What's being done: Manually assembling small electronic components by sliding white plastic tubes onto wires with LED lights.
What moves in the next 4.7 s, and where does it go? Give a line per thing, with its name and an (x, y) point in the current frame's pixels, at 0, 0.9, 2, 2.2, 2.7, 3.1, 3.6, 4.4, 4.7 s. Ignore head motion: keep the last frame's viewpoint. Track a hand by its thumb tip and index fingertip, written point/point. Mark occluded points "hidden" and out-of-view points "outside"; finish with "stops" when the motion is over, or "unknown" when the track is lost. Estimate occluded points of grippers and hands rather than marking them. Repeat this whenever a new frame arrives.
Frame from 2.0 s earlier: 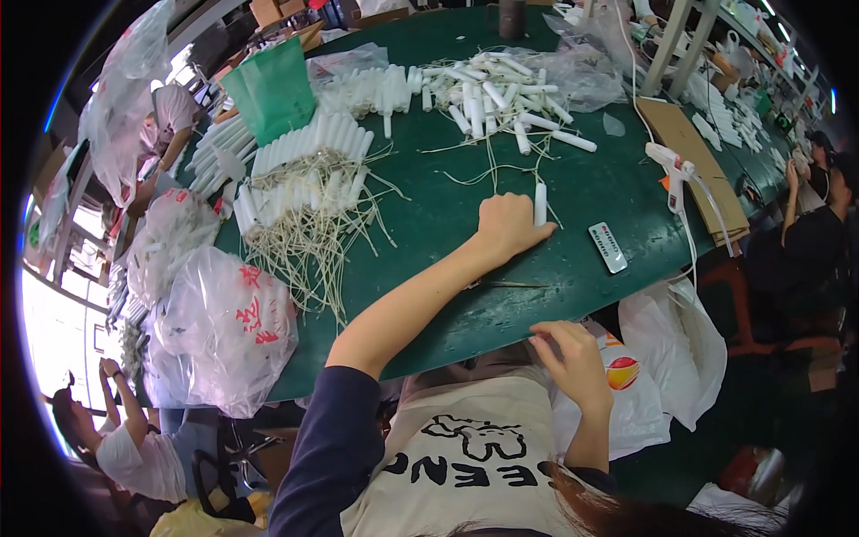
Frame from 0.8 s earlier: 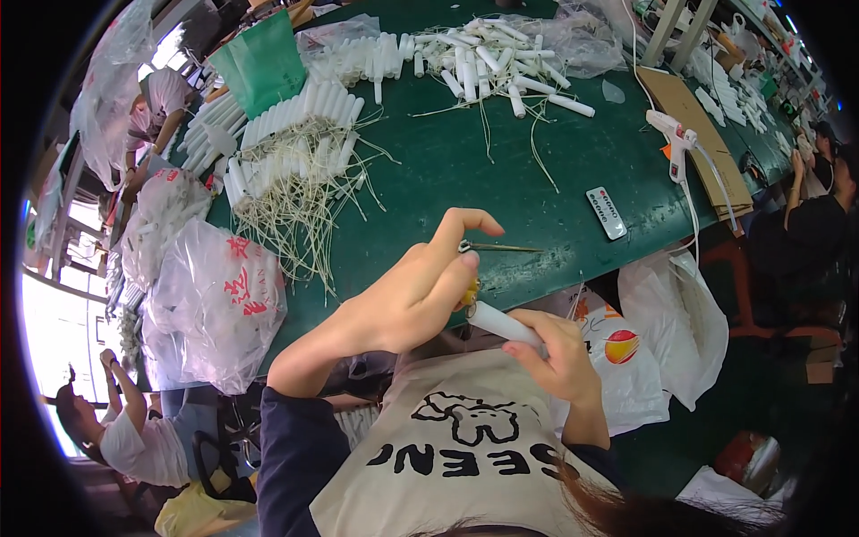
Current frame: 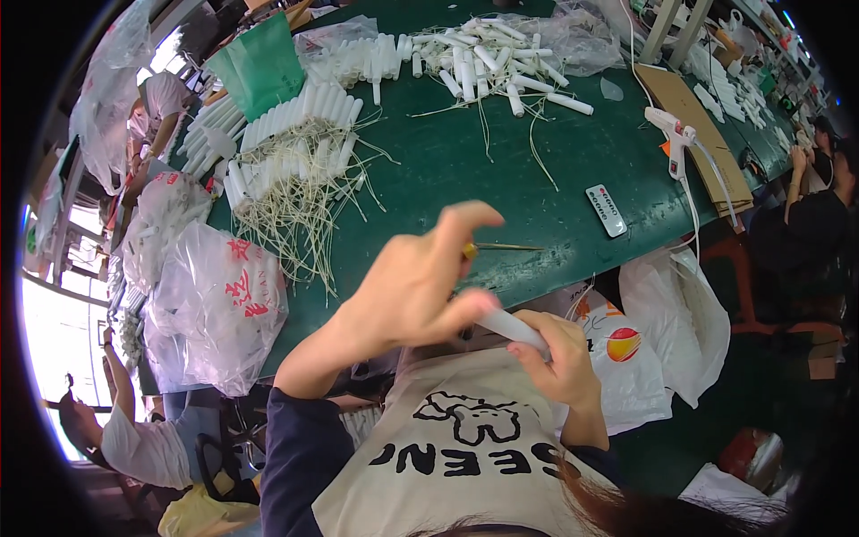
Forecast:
white LED candle tube with wire: (514, 329) (530, 331) (542, 307) (541, 310) (539, 307) (529, 317) (507, 338) (498, 321) (493, 324)
small remote control: (605, 211) (605, 211) (605, 211) (605, 211) (605, 211) (605, 211) (604, 206) (617, 241) (601, 266)
thin brass strip with flame-shaped LED: (499, 246) (499, 246) (510, 289) (508, 305) (465, 316) (495, 313) (476, 342) (472, 329) (468, 332)
yellow batteries: (468, 251) hidden hidden hidden (517, 297) hidden hidden hidden hidden
left hand: (495, 291)/(487, 219) (505, 303)/(534, 258) (513, 289)/(514, 279) (515, 305)/(524, 294) (512, 296)/(533, 288) (506, 314)/(529, 314) (493, 343)/(511, 345) (495, 323)/(509, 326) (492, 326)/(507, 327)
right hand: (504, 350)/(513, 321) (516, 346)/(523, 319) (539, 324)/(532, 308) (538, 326)/(531, 309) (536, 323)/(530, 307) (529, 331)/(521, 312) (596, 204)/(620, 197) (602, 232)/(608, 225) (606, 240)/(596, 243)

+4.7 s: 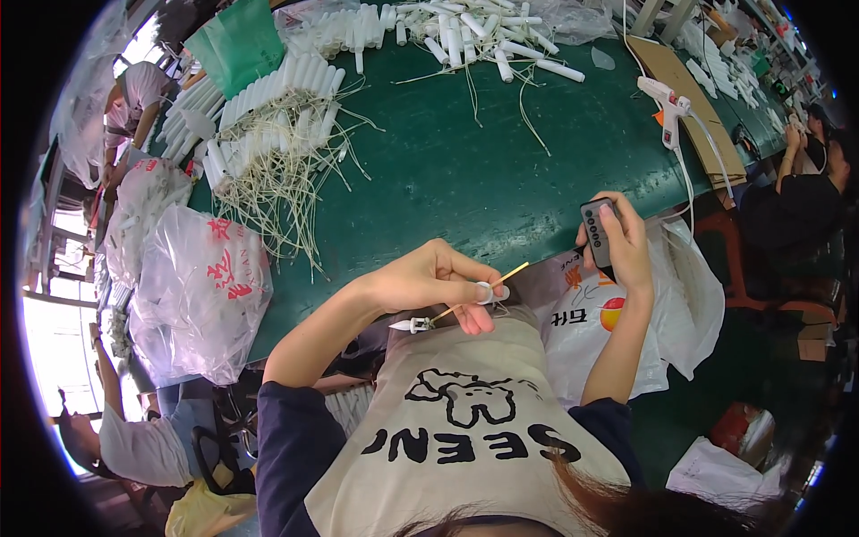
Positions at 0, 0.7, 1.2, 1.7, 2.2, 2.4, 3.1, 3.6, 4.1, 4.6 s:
white LED candle tube with wire: (489, 293) (491, 290) (486, 291) (491, 301) (490, 306) (488, 305) (486, 264) (550, 210) (530, 223) (503, 222)
small remote control: (599, 232) (583, 241) (579, 250) (578, 254) (571, 240) (559, 195) (557, 173) stops
thin brass strip with flame-shaped LED: (462, 302) (467, 300) (463, 301) (465, 312) (465, 318) (463, 316) (456, 271) (468, 180) (469, 204) (469, 204)
yellow batteries: hidden hidden hidden hidden hidden hidden hidden (529, 188) (495, 201) (458, 215)
left hand: (488, 295)/(503, 296) (489, 291)/(505, 295) (484, 291)/(499, 295) (485, 302)/(502, 305) (483, 311)/(499, 315) (483, 308)/(497, 313) (471, 257)/(488, 265) (461, 183)/(458, 181) (492, 166)/(501, 185) (462, 179)/(464, 223)
right hand: (602, 206)/(592, 209) (587, 215)/(577, 233) (578, 230)/(572, 248) (576, 235)/(575, 259) (567, 219)/(569, 245) (560, 172)/(563, 189) (507, 261)/(495, 217) (546, 225)/(545, 214) (541, 237)/(539, 214) (528, 239)/(517, 211)

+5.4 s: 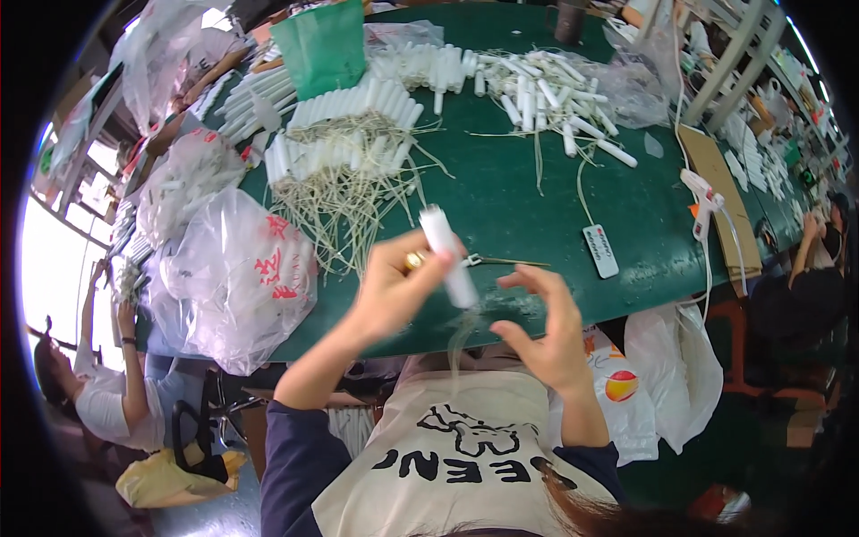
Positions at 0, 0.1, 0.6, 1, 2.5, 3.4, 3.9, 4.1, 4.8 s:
white LED candle tube with wire: (448, 258) (386, 213) hidden hidden hidden hidden hidden hidden hidden
white LED candle tube with wire: hidden hidden hidden hidden (565, 133) (604, 243) (526, 316) stops
yellow batteries: (415, 259) (356, 210) hidden hidden (519, 162) (444, 364) (506, 290) (508, 291) (514, 293)
left hand: (451, 253)/(453, 254) (397, 200)/(384, 215) (304, 135)/(277, 143) (299, 124)/(274, 132) (546, 166)/(538, 171) (481, 399)/(499, 365) (502, 257)/(519, 209) (512, 259)/(536, 212) (517, 270)/(554, 246)
right hand: (502, 315)/(520, 277) (520, 310)/(536, 271) (525, 309)/(529, 299) (533, 310)/(537, 302) (561, 304)/(558, 300) (608, 249)/(585, 231) (521, 334)/(509, 309) (521, 334)/(512, 309) (526, 324)/(527, 300)

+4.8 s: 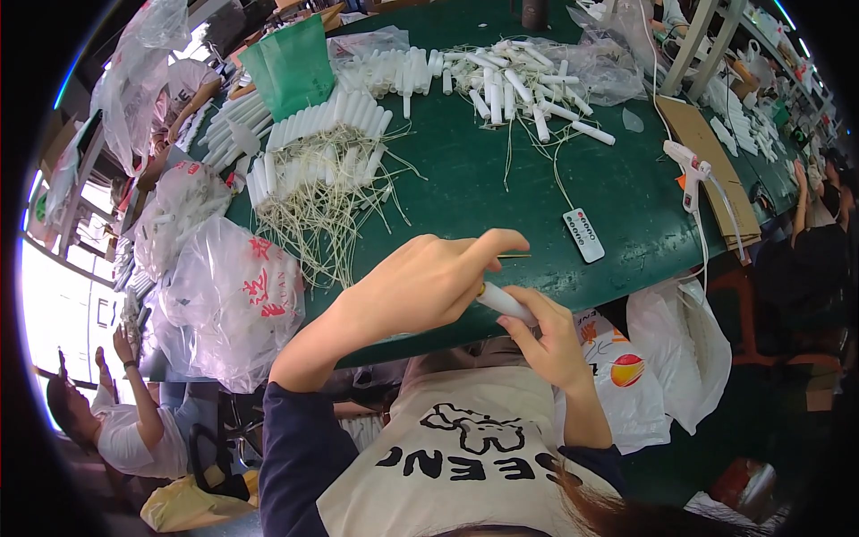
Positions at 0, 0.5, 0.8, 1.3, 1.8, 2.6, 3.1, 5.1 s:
white LED candle tube with wire: (507, 305) (529, 286) (542, 284) (527, 304) (507, 347) (492, 371) (477, 396) (536, 317)
small remote control: (582, 235) (582, 235) (582, 235) (582, 235) (582, 229) (593, 315) (580, 345) (565, 243)
thin brass strip with flame-shaped LED: (507, 255) (488, 253) (494, 238) (501, 299) (485, 350) (469, 375) (464, 398) (485, 262)
yellow batteries: (481, 289) (515, 263) (527, 260) hidden hidden hidden hidden hidden
left hand: (482, 265)/(516, 237) (488, 256)/(485, 243) (497, 236)/(497, 244) (512, 292)/(525, 294) (497, 352)/(508, 355) (480, 375)/(492, 377) (470, 402)/(486, 403) (523, 277)/(525, 311)
right hand: (504, 318)/(503, 293) (521, 298)/(521, 279) (533, 296)/(534, 277) (521, 318)/(521, 294) (574, 228)/(600, 219) (591, 306)/(591, 286) (577, 328)/(575, 346) (546, 328)/(545, 306)

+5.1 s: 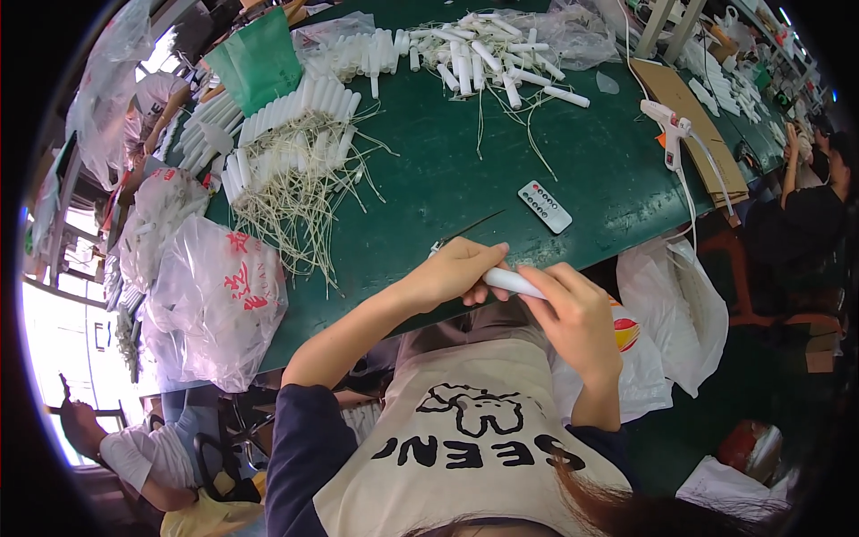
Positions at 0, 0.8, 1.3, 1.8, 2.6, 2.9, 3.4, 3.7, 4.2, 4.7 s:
white LED candle tube with wire: (518, 283) (480, 276) (336, 210) hidden hidden hidden hidden hidden hidden hidden
white LED candle tube with wire: (464, 77) (464, 77) (464, 77) (464, 77) (464, 77) (464, 77) (458, 77) (452, 85) (463, 82) (444, 88)
yellow batteries: hidden (446, 279) (301, 206) hidden hidden hidden hidden hidden hidden (333, 91)
left hand: (501, 243)/(507, 278) (474, 286)/(479, 280) (333, 214)/(330, 215) (255, 156)/(236, 160) (429, 118)/(412, 114) (463, 91)/(445, 96) (462, 100)/(440, 98) (453, 108)/(429, 105) (446, 85)/(422, 96) (386, 61)/(379, 95)
right hand: (530, 293)/(526, 270) (483, 294)/(499, 262) (471, 295)/(478, 249) (487, 293)/(484, 265) (497, 289)/(494, 275) (525, 290)/(525, 277) (535, 288)/(536, 277) (538, 290)/(540, 282) (544, 288)/(544, 280) (577, 251)/(572, 242)

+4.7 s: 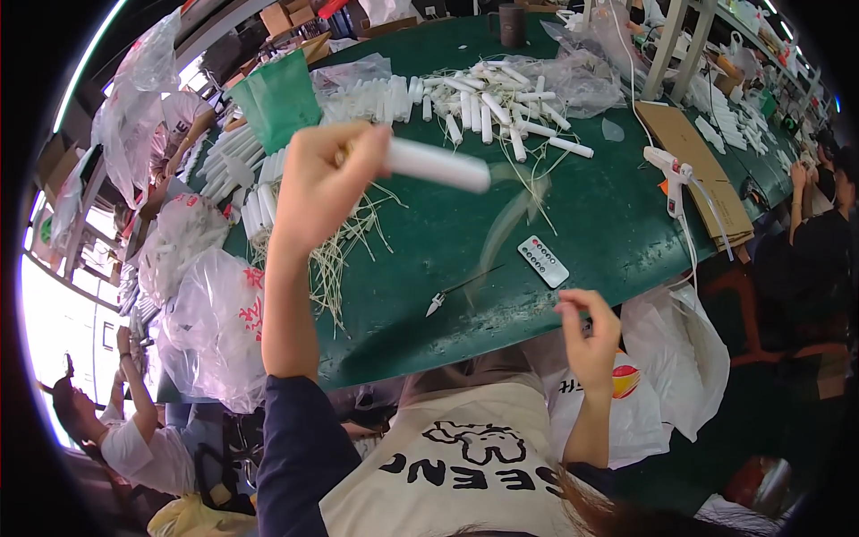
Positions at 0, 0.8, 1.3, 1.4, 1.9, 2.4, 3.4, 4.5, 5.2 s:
white LED candle tube with wire: (435, 165) (504, 323) (508, 327) (504, 328) (495, 325) (512, 315) (517, 316) (495, 341) (490, 339)
small remote control: (542, 262) (542, 262) (542, 262) (542, 262) (542, 262) (542, 262) (542, 262) (535, 273) (563, 299)
thin brass strip with flame-shaped LED: (462, 285) (462, 285) hidden hidden hidden (478, 271) (486, 313) (478, 344) (469, 343)
yellow batteries: (341, 158) (473, 291) (472, 299) (472, 300) (471, 307) (502, 295) hidden hidden hidden
left hand: (386, 134)/(382, 162) (467, 269)/(491, 240) (481, 310)/(505, 275) (485, 313)/(514, 276) (480, 267)/(501, 234) (483, 265)/(477, 251) (506, 294)/(516, 299) (492, 343)/(510, 347) (486, 342)/(502, 345)
right hand: (569, 306)/(565, 297) (504, 341)/(508, 316) (500, 338)/(506, 313) (497, 339)/(503, 313) (493, 340)/(499, 315) (513, 329)/(516, 310) (524, 329)/(525, 308) (531, 280)/(546, 265) (559, 285)/(560, 303)

